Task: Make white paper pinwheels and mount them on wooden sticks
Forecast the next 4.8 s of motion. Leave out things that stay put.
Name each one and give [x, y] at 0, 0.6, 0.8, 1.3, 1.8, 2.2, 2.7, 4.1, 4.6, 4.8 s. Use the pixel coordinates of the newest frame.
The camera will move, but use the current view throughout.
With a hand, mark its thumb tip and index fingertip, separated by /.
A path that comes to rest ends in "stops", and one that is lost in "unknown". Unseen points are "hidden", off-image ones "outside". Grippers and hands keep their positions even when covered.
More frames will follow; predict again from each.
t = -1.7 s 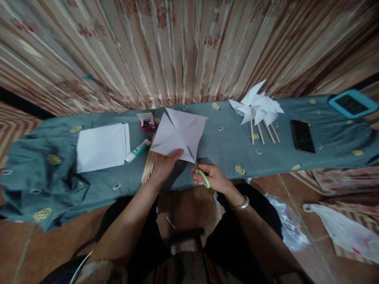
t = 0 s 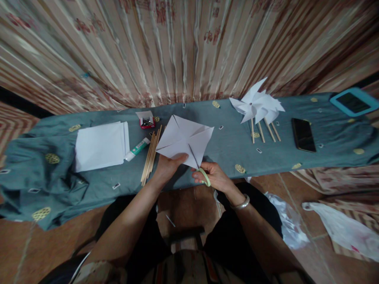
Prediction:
white paper square with diagonal cuts: [185, 140] [186, 140] [185, 140] [184, 140] [184, 142] [183, 141] [191, 150] stops
green-handled scissors: [199, 168] [199, 168] [199, 168] [199, 168] [199, 168] [220, 165] [233, 146] [234, 149] stops
left hand: [188, 155]/[179, 142] [188, 155]/[179, 141] [188, 155]/[180, 143] [188, 155]/[179, 143] [188, 155]/[178, 142] [185, 154]/[179, 143] [182, 158]/[173, 144] [192, 168]/[194, 156] stops
right hand: [190, 179]/[191, 173] [191, 178]/[193, 176] [191, 178]/[194, 176] [191, 179]/[193, 175] [191, 177]/[194, 176] [212, 174]/[216, 167] [231, 156]/[243, 143] [198, 160]/[201, 146] [204, 171]/[198, 168] [206, 175]/[199, 172]

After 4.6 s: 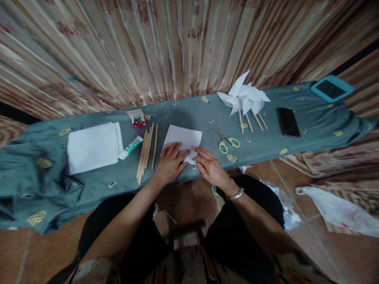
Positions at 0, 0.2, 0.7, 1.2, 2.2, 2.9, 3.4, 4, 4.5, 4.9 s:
white paper square with diagonal cuts: [182, 143] [183, 143] [182, 143] [181, 143] [178, 147] [176, 148] [178, 149] [178, 149] [179, 145] [178, 143]
green and white glue stick: [132, 147] [132, 147] [132, 147] [132, 147] [132, 147] [132, 146] [171, 146] [199, 134] [198, 134] [195, 135]
white glue cap: [123, 155] [123, 155] [123, 155] [123, 155] [123, 155] [123, 155] [162, 152] [131, 150] stops
left hand: [186, 162]/[188, 152] [186, 162]/[188, 152] [187, 162]/[189, 152] [178, 155]/[180, 144] [165, 163]/[162, 148] [127, 155]/[126, 148] [169, 153]/[170, 145] [136, 150]/[135, 146] [178, 157]/[181, 146] [187, 163]/[188, 150]
right hand: [197, 163]/[191, 161] [199, 166]/[193, 165] [192, 150]/[188, 140] [188, 147]/[187, 137] [187, 145]/[188, 135] [182, 137]/[182, 130] [171, 145]/[172, 144] [199, 129]/[200, 134] [195, 132]/[197, 134] [195, 129]/[195, 137]

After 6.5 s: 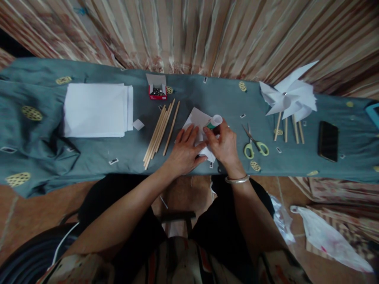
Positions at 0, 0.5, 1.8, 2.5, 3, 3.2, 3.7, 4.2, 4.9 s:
white paper square with diagonal cuts: [200, 133] [199, 133] [200, 132] [201, 132] [201, 132] [202, 133] [209, 140] stops
green and white glue stick: [213, 124] [211, 126] [215, 127] [215, 126] [211, 126] [220, 125] [238, 125] [215, 132] [197, 138]
white glue cap: [139, 125] [139, 125] [139, 125] [139, 125] [139, 125] [139, 125] [134, 124] [154, 129] [173, 137]
left hand: [205, 158]/[207, 144] [205, 158]/[207, 143] [205, 158]/[207, 144] [205, 159]/[208, 143] [204, 158]/[208, 143] [204, 159]/[208, 143] [172, 134]/[172, 115] [157, 133]/[157, 120] [178, 143]/[178, 128]
right hand: [205, 128]/[209, 126] [203, 131]/[206, 128] [207, 133]/[210, 130] [207, 130]/[209, 127] [203, 130]/[206, 126] [212, 127]/[213, 127] [241, 123]/[241, 123] [222, 133]/[218, 131] [202, 141]/[200, 137]

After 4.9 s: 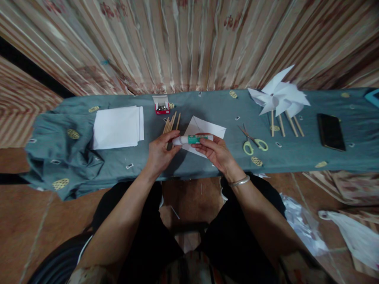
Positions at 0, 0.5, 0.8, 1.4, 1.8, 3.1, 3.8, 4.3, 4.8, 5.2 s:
green and white glue stick: [196, 139] [192, 144] [191, 147] [150, 139] stops
white glue cap: [176, 141] [179, 146] [178, 150] [140, 146] stops
left hand: [181, 145]/[180, 133] [182, 149]/[184, 140] [184, 153]/[184, 145] [147, 146]/[145, 141] [193, 158]/[197, 149] [200, 150]/[203, 145] stops
right hand: [199, 140]/[199, 137] [193, 144]/[192, 141] [190, 146]/[190, 145] [216, 152]/[209, 144] [217, 154]/[208, 145] [205, 144]/[205, 144] [204, 142]/[206, 139] [206, 143]/[205, 141] stops

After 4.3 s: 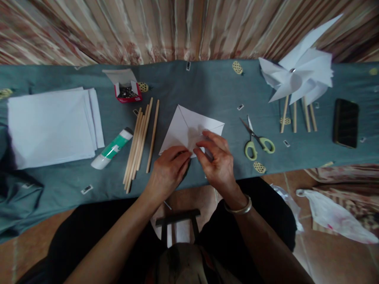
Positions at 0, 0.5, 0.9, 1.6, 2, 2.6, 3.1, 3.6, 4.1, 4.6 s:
white paper square with diagonal cuts: [191, 136] [191, 136] [191, 136] [191, 136] [191, 136] [190, 136] [193, 138] [197, 140] [199, 143] [194, 146]
left hand: [189, 159]/[192, 156] [188, 160]/[193, 155] [189, 160]/[192, 155] [189, 159]/[191, 155] [188, 159]/[192, 154] [189, 160]/[192, 155] [188, 161]/[191, 153] [180, 158]/[189, 147] [201, 173]/[202, 162] [203, 170]/[202, 165]
right hand: [197, 150]/[195, 146] [197, 149]/[193, 146] [196, 149]/[191, 145] [196, 151]/[188, 143] [196, 151]/[189, 141] [195, 151]/[188, 142] [214, 132]/[213, 116] [222, 133]/[222, 124] [224, 154]/[223, 147] [218, 166]/[217, 156]

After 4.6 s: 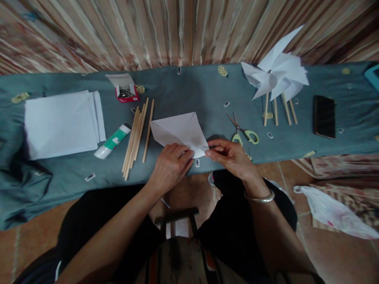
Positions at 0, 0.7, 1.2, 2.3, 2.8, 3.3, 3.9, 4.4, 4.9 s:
white paper square with diagonal cuts: [182, 136] [193, 142] [194, 138] [192, 137] [191, 137] [192, 136] [191, 136] [192, 137] [193, 138]
left hand: [192, 159]/[193, 155] [190, 165]/[195, 162] [190, 161]/[194, 155] [188, 159]/[191, 154] [188, 160]/[191, 155] [188, 159]/[192, 156] [188, 159]/[192, 157] [188, 159]/[192, 156] [180, 156]/[187, 152]
right hand: [205, 154]/[205, 147] [218, 148]/[221, 143] [200, 154]/[198, 154] [195, 145]/[195, 146] [194, 147]/[194, 148] [196, 146]/[192, 146] [194, 149]/[187, 143] [209, 134]/[203, 124] [214, 131]/[211, 128]

